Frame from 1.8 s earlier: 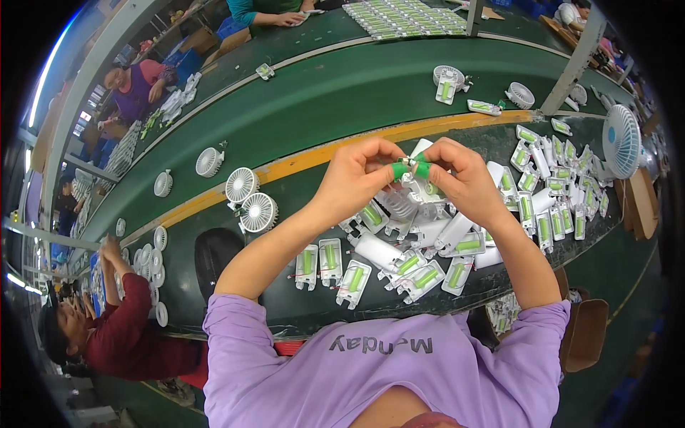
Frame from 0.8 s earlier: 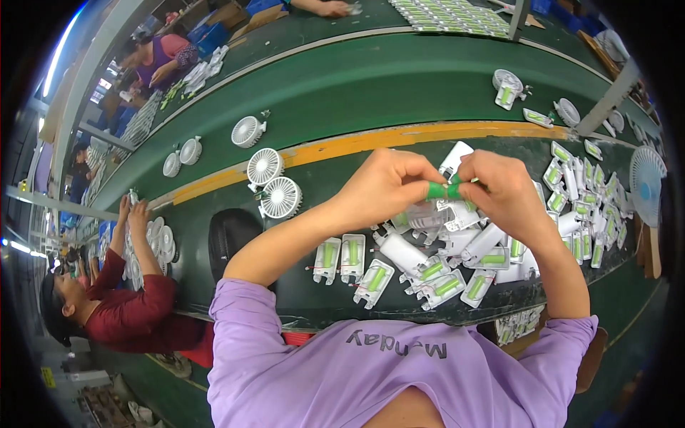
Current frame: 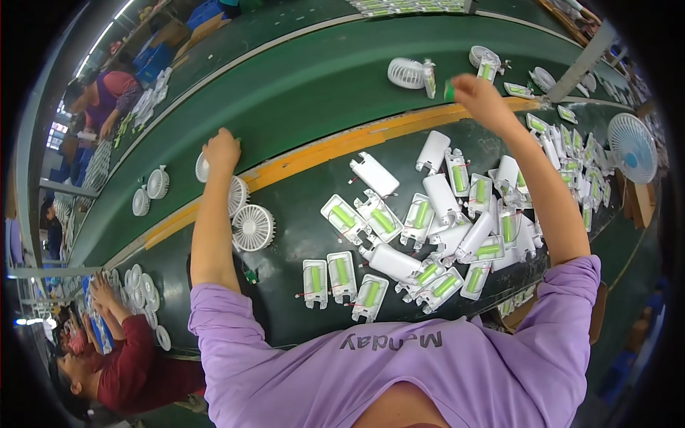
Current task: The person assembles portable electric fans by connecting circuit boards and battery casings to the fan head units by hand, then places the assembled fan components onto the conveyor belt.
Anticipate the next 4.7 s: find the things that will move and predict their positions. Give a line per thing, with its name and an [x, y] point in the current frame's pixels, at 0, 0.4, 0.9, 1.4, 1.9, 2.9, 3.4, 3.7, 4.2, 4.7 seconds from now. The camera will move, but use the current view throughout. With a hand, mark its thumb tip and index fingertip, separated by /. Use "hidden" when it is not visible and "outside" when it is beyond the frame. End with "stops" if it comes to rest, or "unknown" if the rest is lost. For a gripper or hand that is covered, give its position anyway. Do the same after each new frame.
white round fan head: [205, 167] [231, 152] [410, 169] [445, 228] [456, 234] [431, 202] [355, 80] stops
white battery casing: [457, 172] [450, 175] [444, 162] [474, 214] [482, 221] [459, 147] [332, 63] stops
white round fan head: [157, 183] [157, 183] [157, 183] [157, 183] [157, 183] [157, 183] [157, 183] [157, 183] [198, 158] [481, 212]
white battery casing: [441, 198] [441, 198] [441, 198] [441, 198] [441, 198] [441, 198] [441, 198] [440, 195] [441, 170] [465, 167]
left hand: [236, 142]/[224, 135] [269, 125]/[270, 117] [355, 119]/[364, 105] [430, 172]/[432, 159] [435, 185]/[438, 178] [417, 124]/[419, 124] [314, 105]/[308, 87] [235, 137]/[222, 124] [239, 133]/[225, 128] [303, 108]/[307, 98]
right hand: [455, 91]/[453, 86] [456, 162]/[458, 161] [446, 143]/[435, 136] [467, 180]/[462, 146] [468, 183]/[473, 148] [471, 120]/[466, 105] [468, 191]/[454, 181] [472, 196]/[460, 191] [469, 155]/[462, 149] [478, 146]/[471, 128]

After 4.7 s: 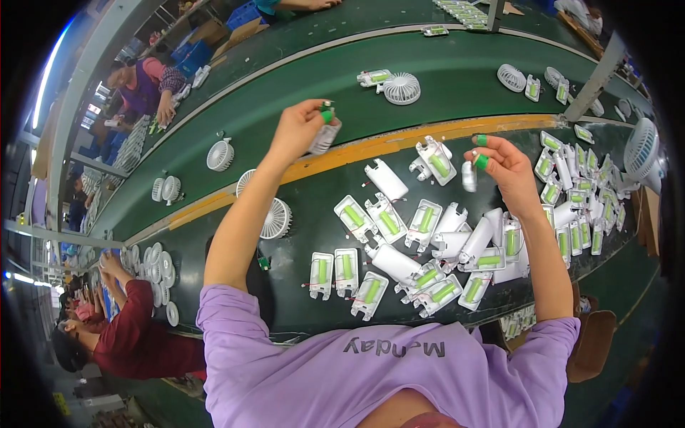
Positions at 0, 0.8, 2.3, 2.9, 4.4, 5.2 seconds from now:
white round fan head: [324, 136] [464, 202] [443, 216] [418, 202] [429, 99] [429, 99]
white battery casing: [469, 177] [481, 203] [475, 209] [462, 177] [402, 77] [402, 77]
white round fan head: [219, 155] [219, 155] [219, 155] [219, 155] [336, 137] [433, 180]
white battery casing: hidden hidden hidden hidden [469, 180] [486, 173]
left hand: [327, 115]/[332, 106] [436, 168]/[441, 160] [442, 189]/[449, 187] [430, 159]/[433, 159] [345, 128]/[344, 113] [407, 145]/[403, 134]
right hand: [483, 157]/[479, 141] [479, 178]/[471, 160] [470, 190]/[474, 185] [455, 147]/[457, 158] [466, 164]/[463, 154] [487, 152]/[481, 145]

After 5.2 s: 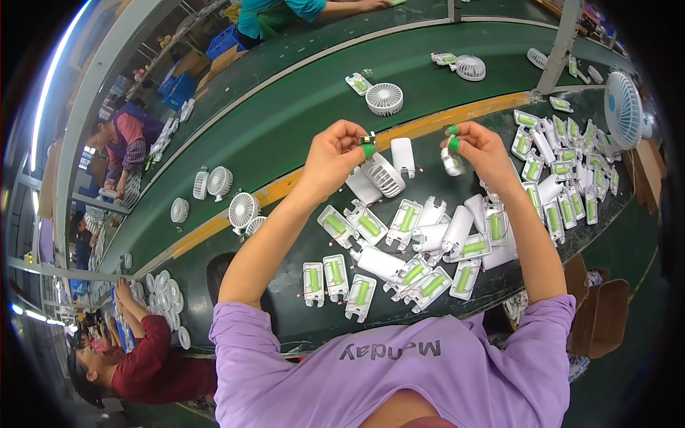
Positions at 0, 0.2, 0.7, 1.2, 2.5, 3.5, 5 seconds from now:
white round fan head: [383, 175] [381, 176] [382, 181] [394, 189] [423, 110] [438, 74] [438, 74]
white battery casing: [452, 160] [441, 175] [426, 178] [418, 183] [461, 83] [472, 96] [472, 96]
white round fan head: [219, 181] [219, 181] [219, 181] [219, 181] [253, 156] [333, 150] [283, 301]
white battery casing: hidden hidden hidden hidden [496, 172] [442, 136] [470, 170]
white round fan head: [200, 184] [200, 184] [200, 184] [200, 184] [200, 184] [200, 184] [274, 162]
left hand: [372, 148]/[367, 139] [373, 151]/[370, 140] [379, 154]/[380, 145] [397, 166]/[400, 161] [277, 165]/[279, 153] [313, 140]/[325, 122] [291, 164]/[284, 149]
right hand: [454, 141]/[448, 135] [445, 160]/[437, 152] [429, 161]/[421, 145] [425, 163]/[424, 139] [461, 71]/[460, 64] [447, 130]/[443, 125] [463, 122]/[459, 112]

